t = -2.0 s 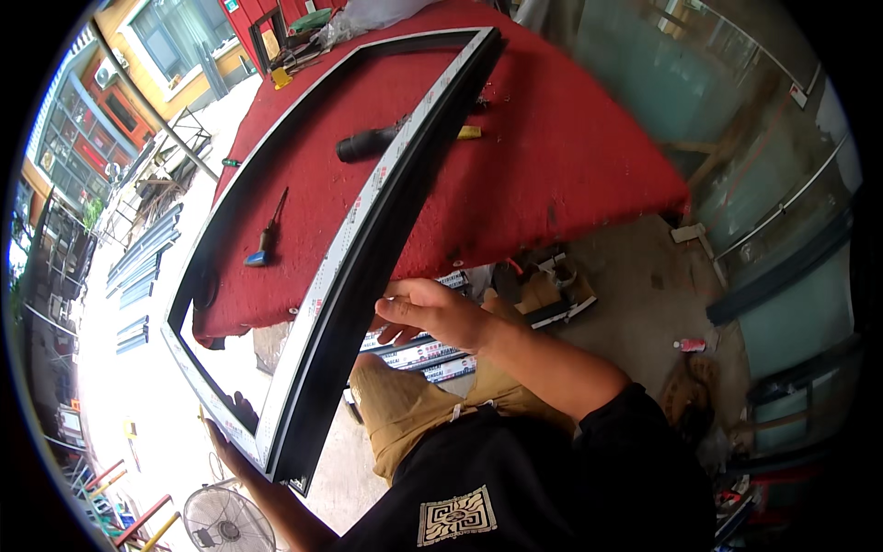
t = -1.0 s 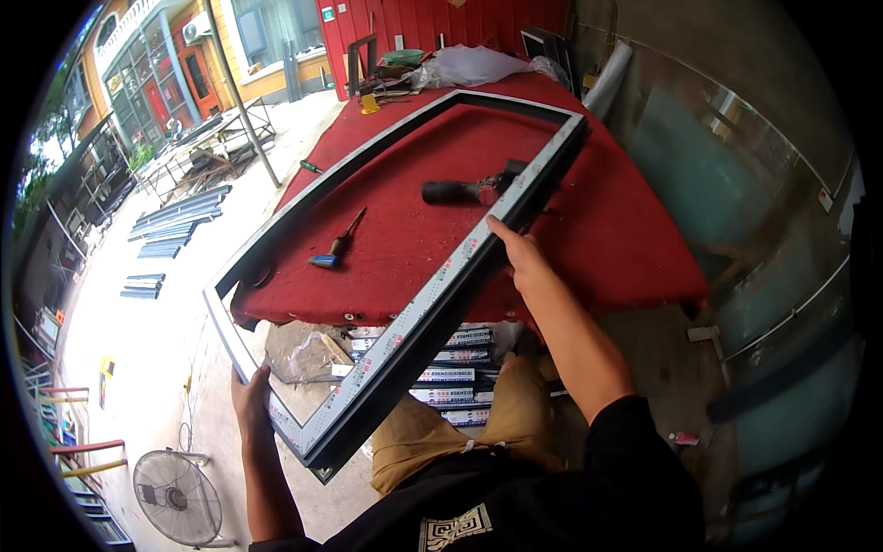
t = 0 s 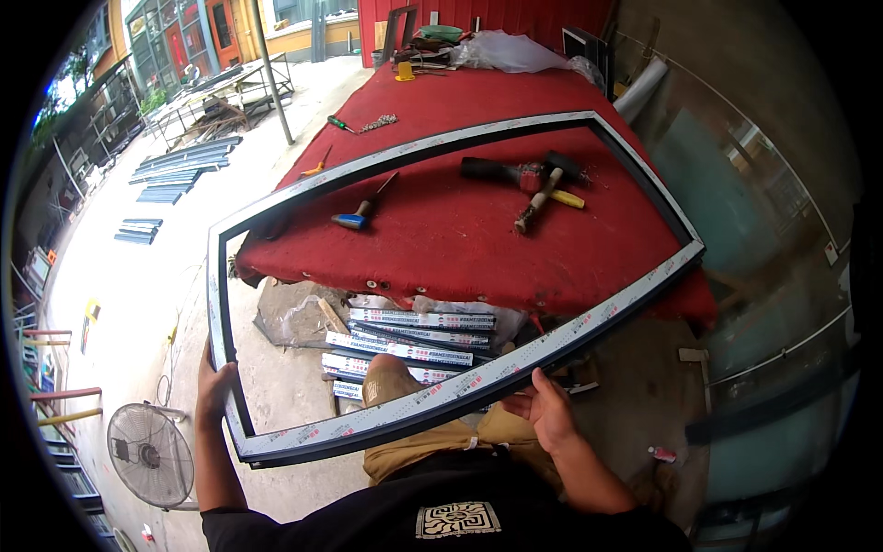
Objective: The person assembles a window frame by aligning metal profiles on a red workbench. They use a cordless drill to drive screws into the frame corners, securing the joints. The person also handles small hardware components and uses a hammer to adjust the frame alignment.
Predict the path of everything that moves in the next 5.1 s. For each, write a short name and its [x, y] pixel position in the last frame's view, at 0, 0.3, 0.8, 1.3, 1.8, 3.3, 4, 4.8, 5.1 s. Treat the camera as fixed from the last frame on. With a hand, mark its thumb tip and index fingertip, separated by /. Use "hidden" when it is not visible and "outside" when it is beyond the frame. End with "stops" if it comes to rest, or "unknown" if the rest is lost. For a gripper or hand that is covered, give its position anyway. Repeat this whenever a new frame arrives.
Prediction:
dark metal window frame with white film: [504, 375] [508, 370] [520, 369] [529, 367] [517, 395] [495, 317] [525, 258] [484, 233] [492, 230]
left hand: [234, 366]/[219, 331] [237, 374]/[220, 338] [238, 358]/[225, 340] [237, 361]/[233, 351] [233, 297]/[230, 268] [455, 128]/[459, 117] [466, 257]/[457, 218] [467, 251]/[458, 216] [475, 256]/[474, 217]
right hand: [536, 372]/[516, 374] [577, 378]/[571, 377] [681, 233]/[699, 216] [677, 216]/[689, 218] [716, 284]/[725, 286] [718, 461]/[725, 477] [690, 415]/[695, 437] [621, 347]/[633, 332] [615, 345]/[619, 356]

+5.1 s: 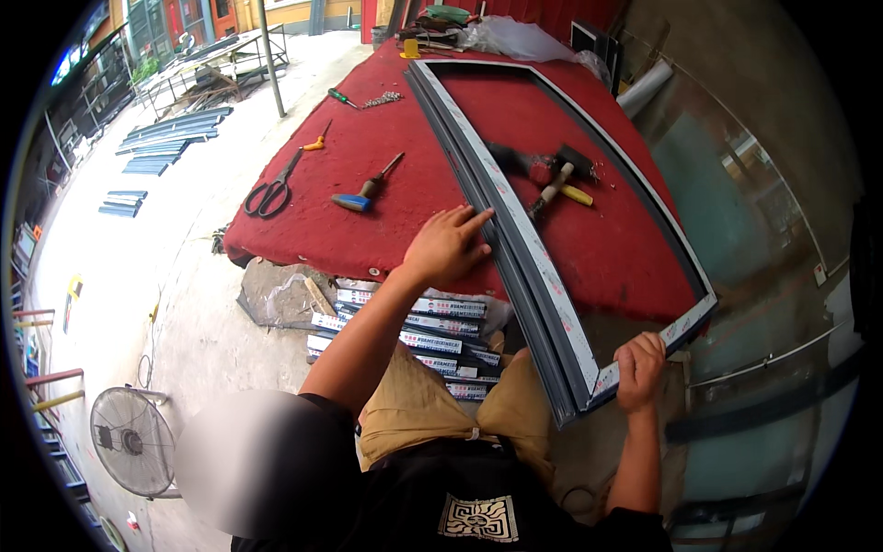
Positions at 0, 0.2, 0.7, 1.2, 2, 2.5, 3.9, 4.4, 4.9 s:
dark metal window frame with white film: [508, 224] [510, 229] [506, 216] [506, 206] [505, 185] [506, 187] [493, 181] [495, 195] [501, 188]
left hand: [486, 248]/[488, 207] [515, 291]/[507, 239] [526, 286]/[510, 236] [511, 248]/[494, 216] [525, 278]/[520, 234] [503, 241]/[506, 221] [491, 211]/[472, 190] [496, 217]/[474, 192] [544, 259]/[550, 245]
right hand: [622, 350]/[623, 361] [629, 376]/[629, 388] [622, 380]/[619, 392] [600, 343]/[602, 348] [607, 299]/[613, 301] [628, 297]/[631, 299] [578, 270]/[582, 280] [584, 268]/[584, 276] [585, 267]/[584, 275]

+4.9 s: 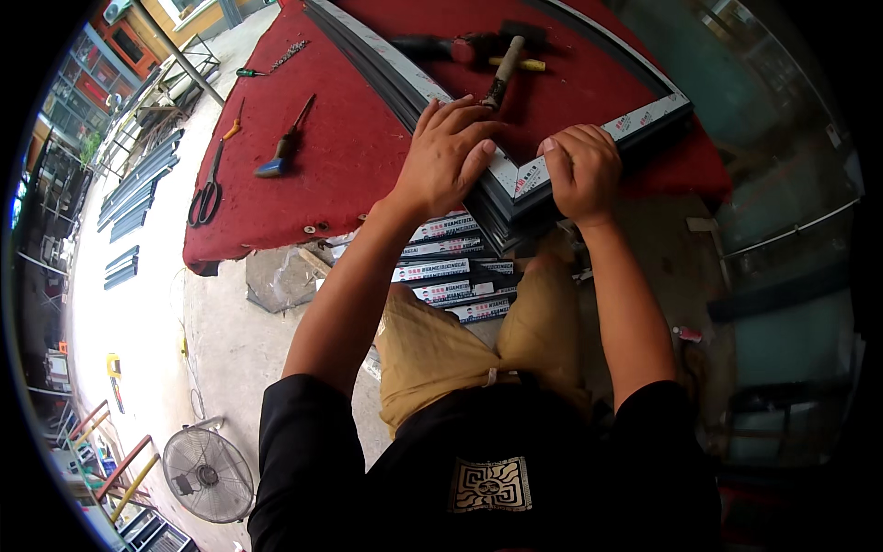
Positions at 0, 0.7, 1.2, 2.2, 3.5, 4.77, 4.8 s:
dark metal window frame with white film: [407, 83] [416, 88] [417, 89] [423, 91] [392, 68] [407, 61] [401, 73]
left hand: [490, 145]/[497, 126] [489, 143]/[495, 131] [489, 144]/[493, 131] [502, 232]/[504, 141] [507, 228]/[508, 139] outside/[698, 501] outside/[695, 500]

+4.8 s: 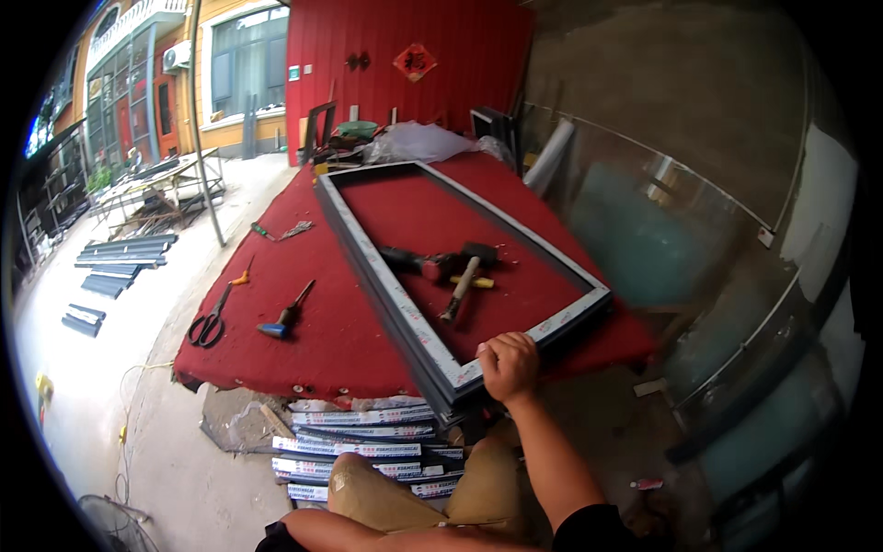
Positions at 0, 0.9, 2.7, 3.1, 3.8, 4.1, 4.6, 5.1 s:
dark metal window frame with white film: [379, 283] [375, 283] [334, 214] stops
left hand: outside/[547, 496] [335, 394]/[347, 386] [279, 221]/[280, 214] [296, 223]/[300, 216] [303, 227]/[302, 229] [302, 233]/[306, 232] [301, 249]/[304, 249] [302, 251]/[309, 248]
right hand: [483, 345]/[490, 356] [482, 340]/[491, 347] [317, 275]/[318, 262] stops

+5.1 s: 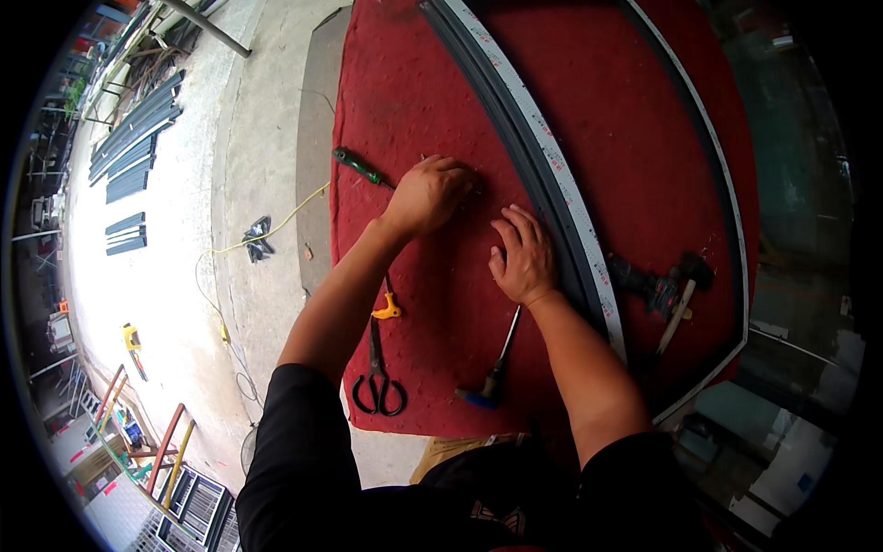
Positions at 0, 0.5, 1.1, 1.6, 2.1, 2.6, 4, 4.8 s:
dark metal window frame with white film: [555, 172] [555, 172] [555, 172] [555, 172] [555, 172] [555, 172] [614, 289] [625, 310]
left hand: [464, 193]/[473, 177] [461, 185]/[465, 169] [467, 154]/[465, 149] [250, 244]/[266, 241] [262, 368]/[241, 357] [439, 454]/[432, 447] [465, 403]/[460, 397] [461, 432]/[461, 426]
right hand: [496, 248]/[496, 223] [498, 248]/[497, 222] [497, 249]/[497, 224] [495, 247]/[493, 221] [498, 245]/[497, 218] [496, 242]/[495, 215] [573, 310]/[565, 279] [693, 368]/[704, 350]

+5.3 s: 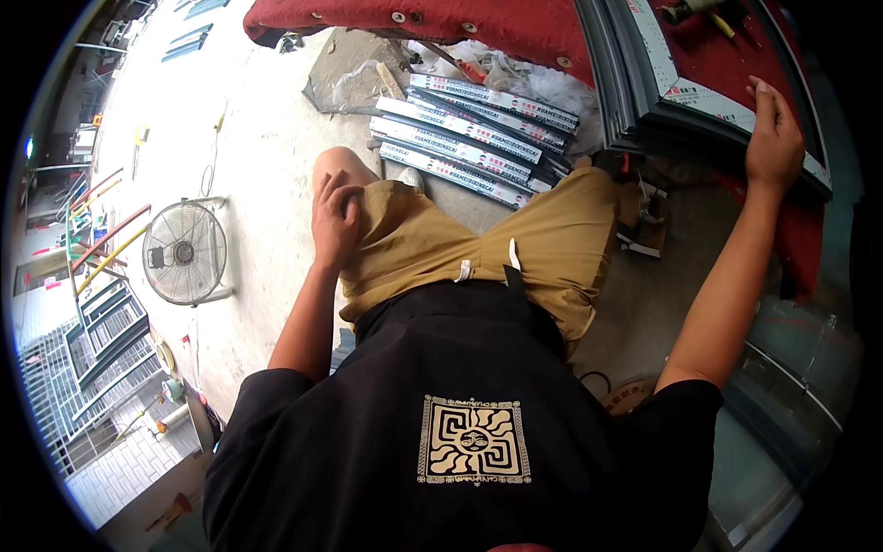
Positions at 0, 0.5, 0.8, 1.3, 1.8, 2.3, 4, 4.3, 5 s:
dark metal window frame with white film: [637, 48] [641, 43] [645, 31] outside outside outside outside outside outside
left hand: [354, 200]/[360, 190] [385, 193]/[392, 179] [420, 182]/[428, 170] [411, 179]/[417, 174] [429, 97]/[442, 84] [652, 32]/[662, 30] [631, 104]/[652, 92] [634, 98]/[642, 91] [622, 92]/[616, 91]
right hand: [764, 86]/[757, 75] [764, 88]/[755, 81] [765, 93]/[755, 89] [762, 97]/[753, 96] [757, 88]/[748, 94] [721, 83]/[724, 102] [739, 96]/[729, 105] stops

